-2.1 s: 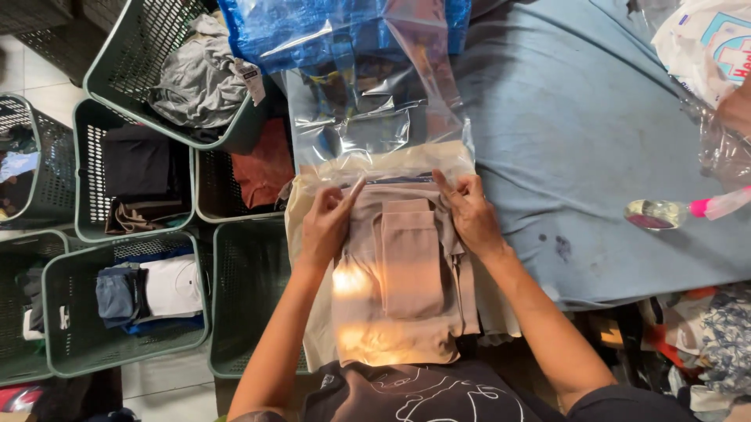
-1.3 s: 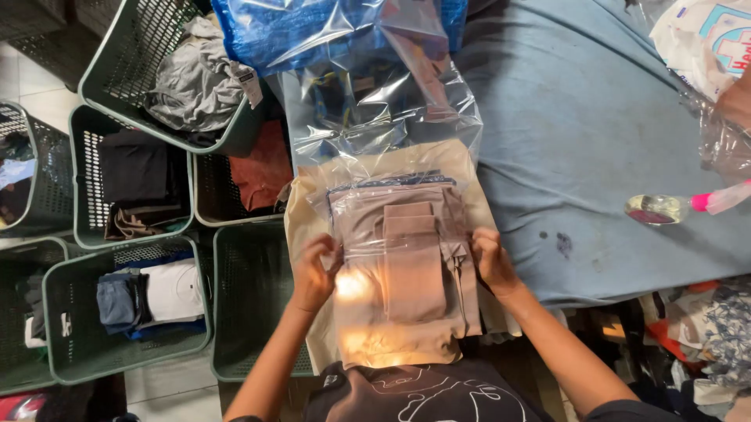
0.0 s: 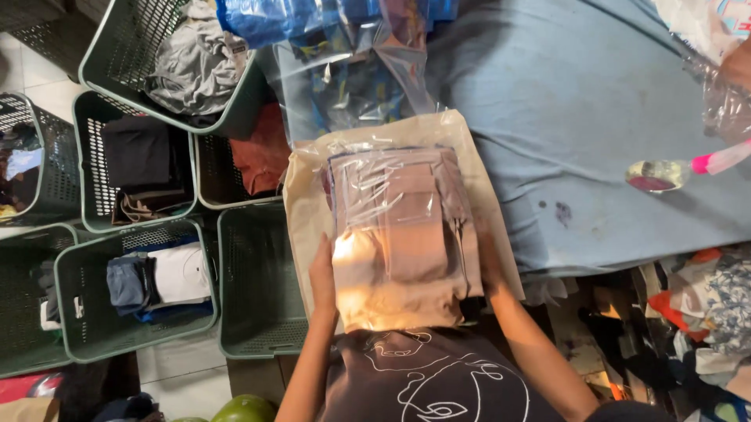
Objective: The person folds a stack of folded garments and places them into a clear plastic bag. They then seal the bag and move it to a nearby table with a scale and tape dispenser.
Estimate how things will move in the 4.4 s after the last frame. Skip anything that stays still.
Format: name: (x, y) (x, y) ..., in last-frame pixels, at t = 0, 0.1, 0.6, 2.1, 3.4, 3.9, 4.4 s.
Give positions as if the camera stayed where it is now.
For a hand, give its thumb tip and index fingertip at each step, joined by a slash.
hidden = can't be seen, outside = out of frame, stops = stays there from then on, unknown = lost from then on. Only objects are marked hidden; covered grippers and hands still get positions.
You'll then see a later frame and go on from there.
clear plastic bag: (370, 135) (370, 146) (370, 168) (417, 195) (402, 186) (399, 203) (386, 205)
stack of folded garments: (397, 237) (397, 243) (399, 239) (416, 216) (403, 232) (399, 245) (384, 251)
left hand: (331, 254)/(330, 232) (327, 245)/(325, 223) (338, 278)/(333, 264) (303, 221)/(309, 235) (429, 21)/outside (426, 175)/(414, 152) (423, 211)/(445, 196)
right hand: (460, 238)/(459, 224) (470, 226)/(469, 212) (481, 271)/(481, 248) (567, 216)/(561, 243) (431, 144)/(442, 96) (432, 146)/(441, 80) (422, 221)/(480, 151)

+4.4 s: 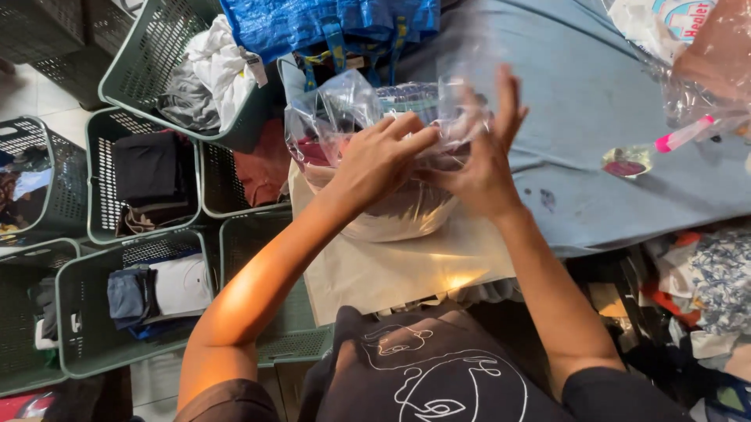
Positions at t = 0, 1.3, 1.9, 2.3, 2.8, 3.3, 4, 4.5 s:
clear plastic bag: (387, 152) (375, 170) (374, 167) (310, 354) outside outside outside outside
stack of folded garments: (387, 170) (379, 183) (384, 177) (322, 352) outside outside outside outside
left hand: (419, 155)/(437, 136) (388, 145)/(382, 139) (388, 135)/(370, 143) (256, 320)/(249, 331) outside outside outside outside
right hand: (419, 172)/(465, 99) (412, 160)/(414, 135) (399, 158)/(391, 147) (294, 329)/(266, 336) outside outside outside outside

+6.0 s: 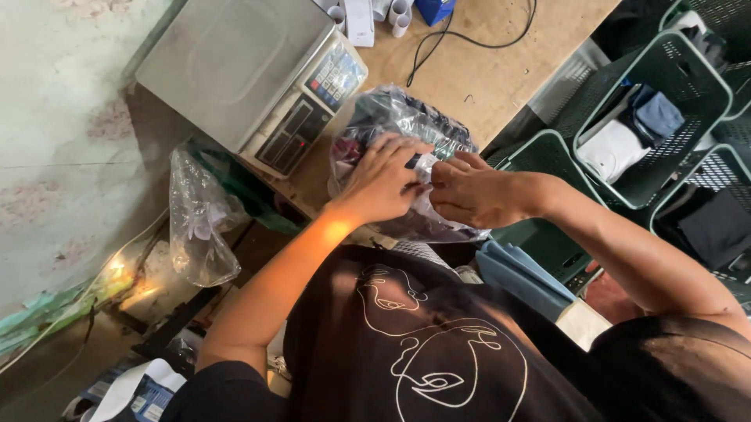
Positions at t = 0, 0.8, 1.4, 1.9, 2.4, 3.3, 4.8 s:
clear plastic bag: (405, 162) (412, 173) (411, 156) (408, 160) (410, 148) (414, 162) (417, 177)
stack of folded garments: (405, 164) (412, 173) (416, 159) (412, 160) (413, 148) (416, 162) (417, 177)
left hand: (425, 190)/(415, 185) (419, 190)/(411, 190) (388, 200)/(395, 174) (375, 189)/(366, 185) (378, 181)/(376, 179) (383, 175)/(376, 177) (379, 198)/(394, 140)
right hand: (442, 214)/(442, 213) (451, 167)/(472, 146) (390, 210)/(395, 183) (457, 7)/(453, 8) outside (436, 108)/(433, 111) (365, 185)/(373, 175)

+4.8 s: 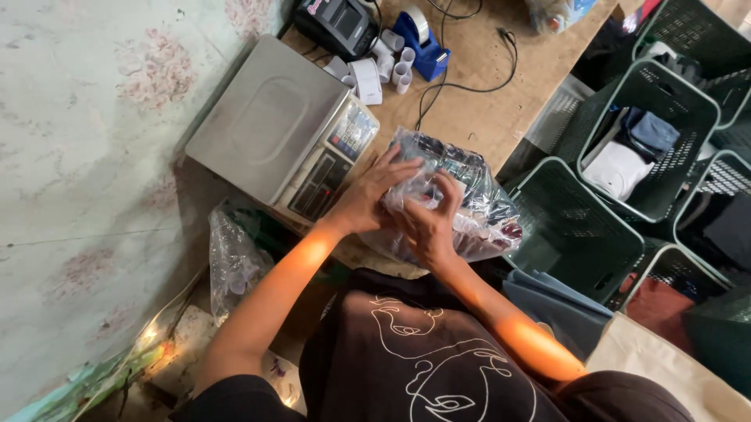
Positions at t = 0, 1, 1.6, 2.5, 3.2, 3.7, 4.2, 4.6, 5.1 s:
clear plastic bag: (440, 199) (440, 202) (441, 190) (440, 182) (444, 179) (448, 189) (434, 205) (432, 205) (441, 199)
stack of folded garments: (440, 199) (440, 202) (441, 190) (440, 182) (444, 179) (448, 189) (434, 205) (432, 205) (441, 199)
left hand: (407, 224)/(416, 169) (416, 210)/(413, 198) (413, 206)/(403, 190) (410, 195)/(398, 202) (409, 184)/(397, 192) (404, 176)/(400, 175) (405, 170)/(398, 175) stops
right hand: (394, 213)/(400, 202) (447, 203)/(440, 194) (416, 223)/(414, 202) (433, 56)/(432, 61) (455, 89)/(465, 89) (416, 187)/(420, 184) (419, 169)/(425, 163) (417, 190)/(429, 182) (423, 174)/(439, 146)

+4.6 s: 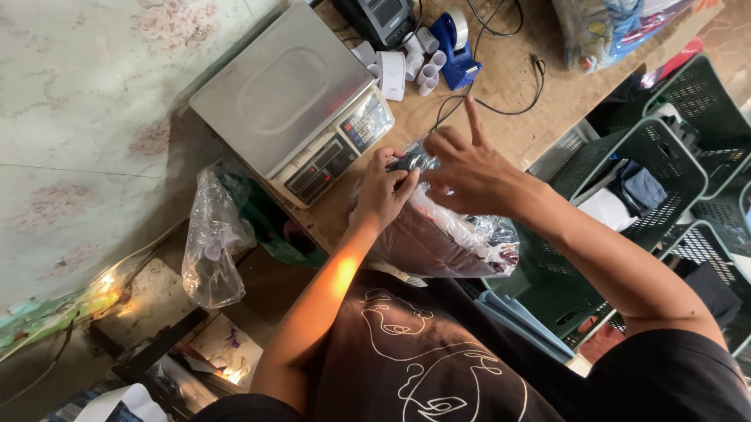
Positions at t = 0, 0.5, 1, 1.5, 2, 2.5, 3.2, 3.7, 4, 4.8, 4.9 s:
clear plastic bag: (437, 218) (444, 213) (449, 209) (453, 195) (451, 192) (447, 205) (439, 218) (429, 213) (437, 242) (431, 229) (439, 230)
stack of folded garments: (437, 218) (444, 213) (449, 209) (453, 195) (451, 192) (447, 205) (439, 218) (429, 213) (437, 242) (431, 229) (439, 230)
left hand: (417, 176)/(408, 183) (419, 175)/(407, 185) (404, 198)/(402, 193) (404, 197)/(407, 191) (404, 200)/(401, 189) (402, 193)/(397, 184) (400, 187)/(393, 184) (394, 116)/(403, 138) (430, 163)/(430, 166) (406, 183)/(403, 162) (409, 176)/(405, 157)
right hand: (428, 201)/(441, 195) (432, 184)/(453, 159) (480, 122)/(482, 121) (461, 60)/(461, 63) (475, 81)/(478, 91) (452, 130)/(462, 135) (426, 168)/(438, 133) (511, 187)/(494, 184) (548, 218)/(515, 198) (509, 267)/(488, 240) (522, 242)/(506, 232)

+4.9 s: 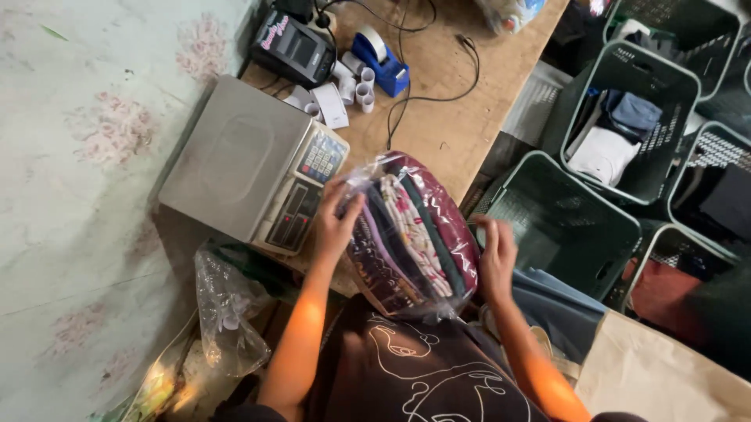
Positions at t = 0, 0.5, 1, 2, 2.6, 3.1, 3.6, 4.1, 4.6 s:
clear plastic bag: (408, 237) (422, 234) (424, 224) (423, 190) (422, 198) (423, 212) (425, 228) (425, 229) (423, 218)
stack of folded garments: (408, 237) (423, 236) (425, 226) (423, 191) (422, 200) (424, 214) (426, 230) (428, 227) (423, 218)
left hand: (360, 198)/(352, 181) (373, 179)/(362, 175) (378, 176)/(364, 165) (393, 179)/(391, 190) (390, 177)/(389, 188) (391, 176)/(388, 182) (388, 186)/(386, 190) (340, 278)/(386, 270) (315, 170)/(345, 167)
right hand: (491, 222)/(476, 216) (389, 193)/(378, 178) (404, 191)/(389, 173) (391, 75)/(393, 79) (411, 94)/(417, 92) (409, 175)/(420, 173) (405, 193)/(408, 172) (396, 155)/(386, 159) (467, 222)/(445, 216)

